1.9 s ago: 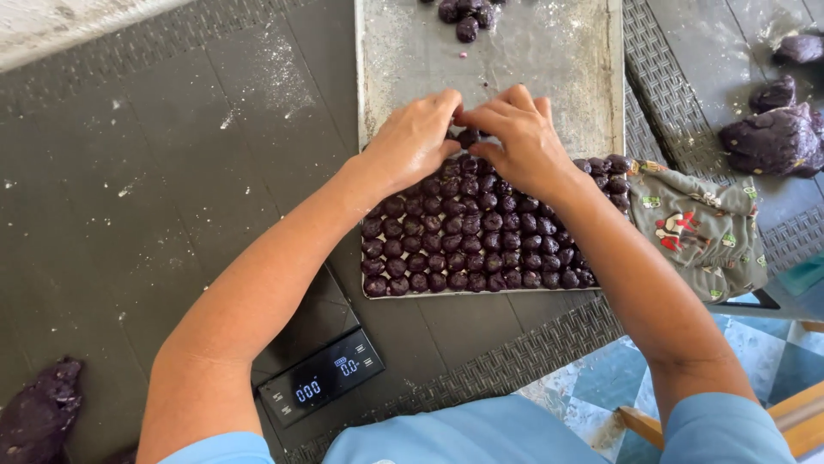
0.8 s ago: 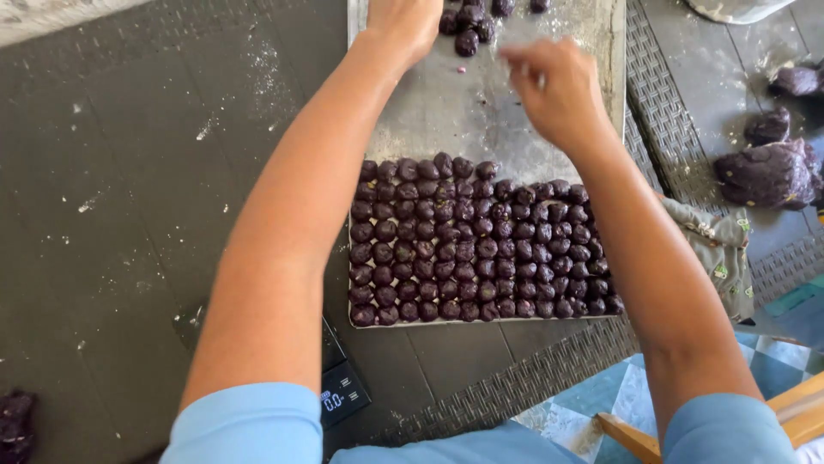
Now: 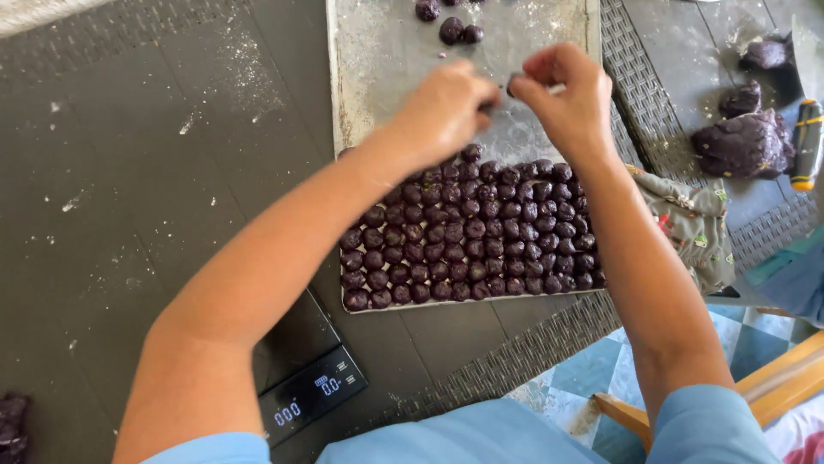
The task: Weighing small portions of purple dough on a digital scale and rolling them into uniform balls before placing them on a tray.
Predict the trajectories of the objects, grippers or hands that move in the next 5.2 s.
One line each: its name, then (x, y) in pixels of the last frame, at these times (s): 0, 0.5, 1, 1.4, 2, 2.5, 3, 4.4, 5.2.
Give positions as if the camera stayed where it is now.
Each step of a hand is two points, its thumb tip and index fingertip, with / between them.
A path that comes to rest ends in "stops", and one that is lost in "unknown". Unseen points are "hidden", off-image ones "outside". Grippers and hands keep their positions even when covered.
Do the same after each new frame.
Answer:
purple dough ball: (515, 88) (499, 160) (512, 160) (512, 160) (512, 160) hidden hidden hidden hidden
purple dough ball: (488, 103) (475, 147) (473, 147) hidden hidden hidden hidden hidden hidden
purple dough ball: (472, 35) (472, 35) (510, 67) (533, 153) (534, 156) (535, 145) hidden hidden hidden
purple dough ball: hidden hidden hidden hidden hidden hidden outside (568, 9) hidden
left hand: (484, 114)/(487, 104) (470, 155)/(463, 144) (479, 101)/(470, 116) (493, 141)/(504, 138) (497, 163)/(486, 150) (523, 168)/(514, 143) (417, 22)/outside (507, 37)/(503, 12) (478, 23)/outside
right hand: (512, 83)/(526, 72) (494, 147)/(494, 147) (512, 68)/(517, 60) (532, 155)/(530, 143) (512, 186)/(523, 176) (537, 148)/(540, 145) (461, 40)/(456, 12) (573, 12)/(582, 15) (602, 64)/(594, 49)

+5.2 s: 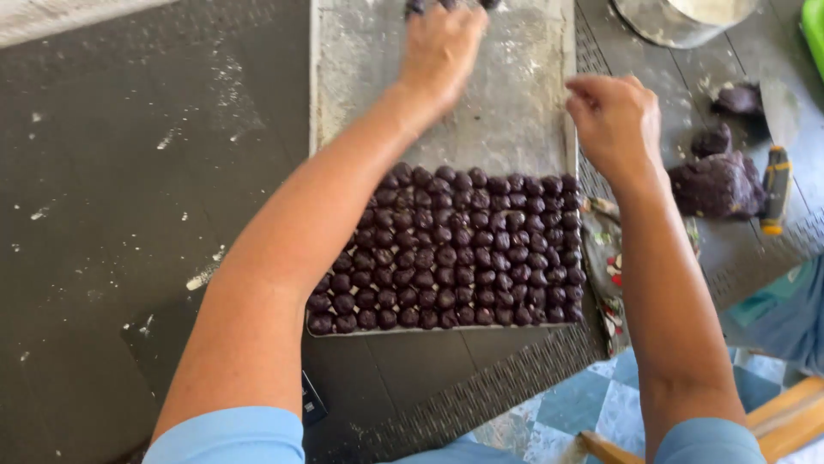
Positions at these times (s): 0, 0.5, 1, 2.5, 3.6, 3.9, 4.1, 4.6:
purple dough ball: hidden (433, 17) (350, 148) hidden hidden hidden hidden hidden
purple dough ball: hidden hidden (454, 5) (493, 18) hidden hidden hidden hidden
left hand: (450, 53)/(483, 19) (387, 62)/(383, 36) (329, 164)/(325, 146) outside outside outside outside outside
right hand: (569, 97)/(563, 83) (436, 29)/(430, 9) (350, 158)/(336, 142) (490, 19)/(500, 17) (308, 253)/(322, 205) (379, 395)/(390, 370) (407, 363)/(425, 332) (492, 321)/(537, 272)

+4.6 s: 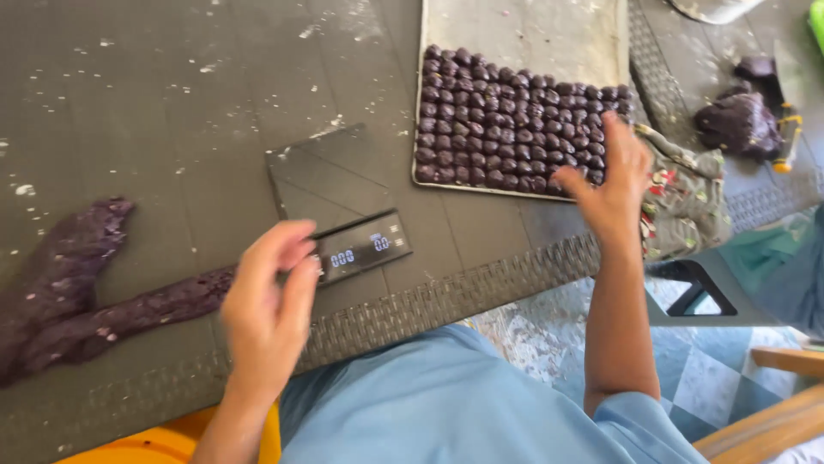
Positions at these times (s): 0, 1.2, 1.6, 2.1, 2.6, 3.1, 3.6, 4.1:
metal baking tray: (524, 58) (528, 82) (520, 66) (541, 63) (556, 51) (532, 43) (467, 88) (467, 88)
left hand: (309, 261)/(312, 231) (434, 94)/(471, 111) (423, 90)/(444, 115) (574, 138)/(582, 163) (395, 63)/(394, 56) (422, 139)/(429, 146) (412, 210)/(421, 201) (238, 210)/(195, 173)
right hand: (565, 171)/(609, 121) (724, 195)/(666, 211) (675, 201)/(623, 199) (740, 73)/(711, 94) (726, 72)/(707, 89) outside (479, 178)/(489, 167) (442, 177)/(429, 163)

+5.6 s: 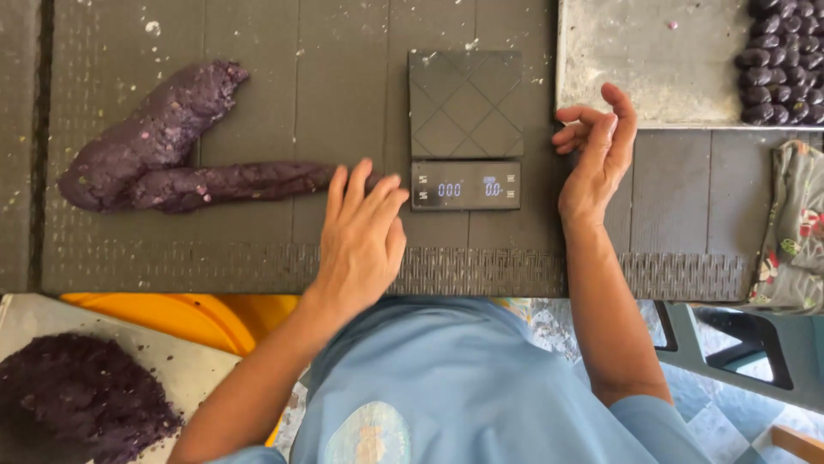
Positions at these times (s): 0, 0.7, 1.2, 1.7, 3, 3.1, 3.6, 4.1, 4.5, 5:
long purple dough log: (187, 165) (187, 165) (187, 165) (193, 161) (168, 163) stops
purple dough ball: hidden hidden hidden hidden (476, 108) (476, 108) (476, 108) (476, 108) (390, 127) (284, 151)
purple dough ball: hidden hidden hidden hidden (352, 155) (331, 168) (419, 119) (487, 81) (475, 99) (458, 127)
left hand: (387, 199)/(401, 177) (386, 147)/(376, 96) (329, 136)/(335, 107) (372, 150)/(364, 148) (334, 123)/(342, 104) (327, 114)/(341, 69) (367, 153)/(451, 140) (410, 92)/(411, 47) (307, 112)/(318, 102) (268, 90)/(299, 76)
right hand: (614, 116)/(603, 89) (511, 42)/(514, 13) (415, 59)/(427, 57) (384, 150)/(397, 141) (375, 150)/(378, 138) (343, 175)/(336, 135) (297, 370)/(205, 231) (484, 81)/(484, 79) (351, 127)/(352, 109) (340, 113)/(340, 132)

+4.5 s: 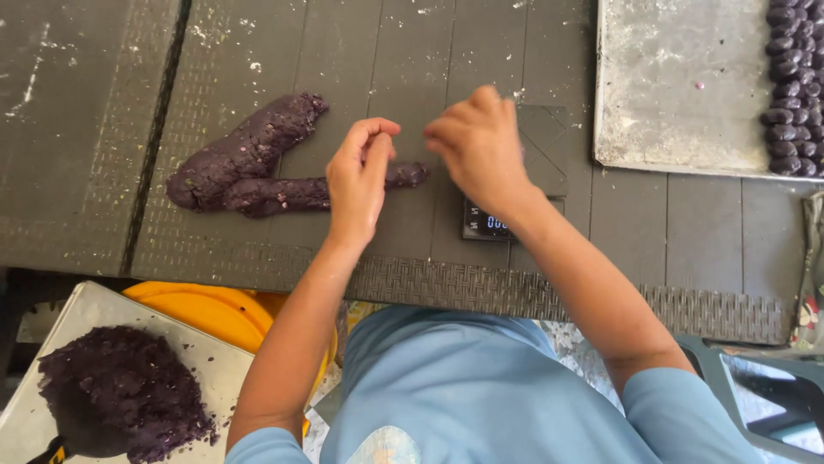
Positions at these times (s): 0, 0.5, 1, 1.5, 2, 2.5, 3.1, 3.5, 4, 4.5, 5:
purple dough ball: (460, 150) (371, 164) (453, 154) (522, 146) (522, 148) (522, 151) (457, 155) (412, 158) (356, 161) (450, 150) (537, 141)
purple dough ball: (530, 133) (518, 153) (518, 153) (494, 151) (403, 175) (314, 198) (407, 176) (466, 163) (536, 147) (536, 147) (504, 145)
left hand: (389, 136)/(398, 128) (364, 115)/(386, 107) (398, 191)/(460, 158) (509, 161)/(510, 129) (504, 143)/(502, 138) (301, 184)/(328, 174) (418, 149)/(462, 150) (537, 162)/(558, 118) (371, 161)/(373, 150) (380, 170)/(434, 149) (513, 159)/(525, 132)
right hand: (421, 152)/(424, 136) (420, 137)/(417, 152) (368, 313)/(318, 193) (512, 154)/(523, 139) (497, 148)/(507, 108) (390, 158)/(396, 151) (448, 198)/(451, 137) (528, 156)/(545, 124) (407, 166)/(412, 156) (342, 293)/(297, 189) (536, 143)/(541, 135)

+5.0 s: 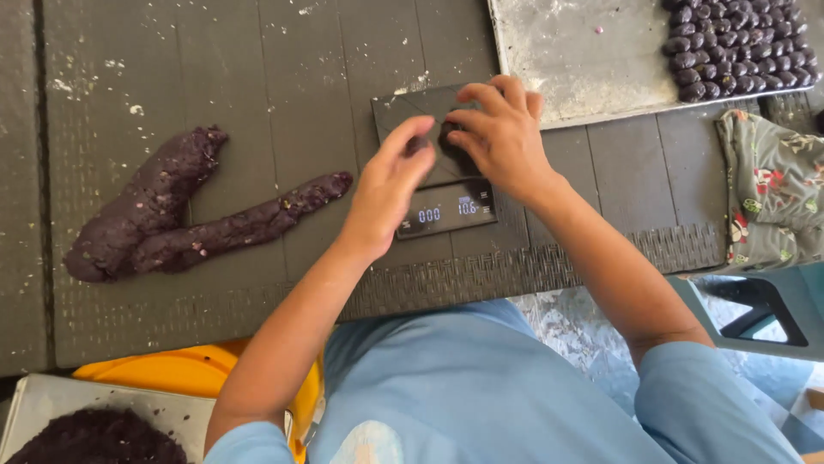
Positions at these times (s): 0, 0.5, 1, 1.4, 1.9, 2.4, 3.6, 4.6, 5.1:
long purple dough log: (178, 222) (178, 222) (178, 222) (178, 222) (178, 222) (165, 230) (165, 230) (149, 238) (139, 231)
purple dough ball: (451, 133) (441, 143) (430, 156) (430, 156) (430, 156) (430, 156) (430, 156) hidden hidden
purple dough ball: (417, 146) (351, 189) (278, 237) (348, 197) (422, 154) (420, 152) hidden hidden hidden
purple dough ball: hidden hidden hidden hidden hidden hidden (384, 196) (432, 151) (432, 151)
left hand: (425, 160)/(431, 130) (377, 182)/(378, 161) (245, 226)/(297, 185) (331, 253)/(308, 217) (414, 136)/(422, 109) (323, 199)/(316, 195) (358, 167)/(388, 160) (298, 192)/(296, 200) (305, 189)/(374, 160)
right hand: (449, 136)/(452, 126) (373, 178)/(383, 142) (253, 218)/(248, 163) (295, 336)/(237, 246) (503, 44)/(496, 11) (323, 199)/(338, 186) (390, 192)/(383, 142) (335, 180)/(343, 182) (271, 335)/(210, 223)

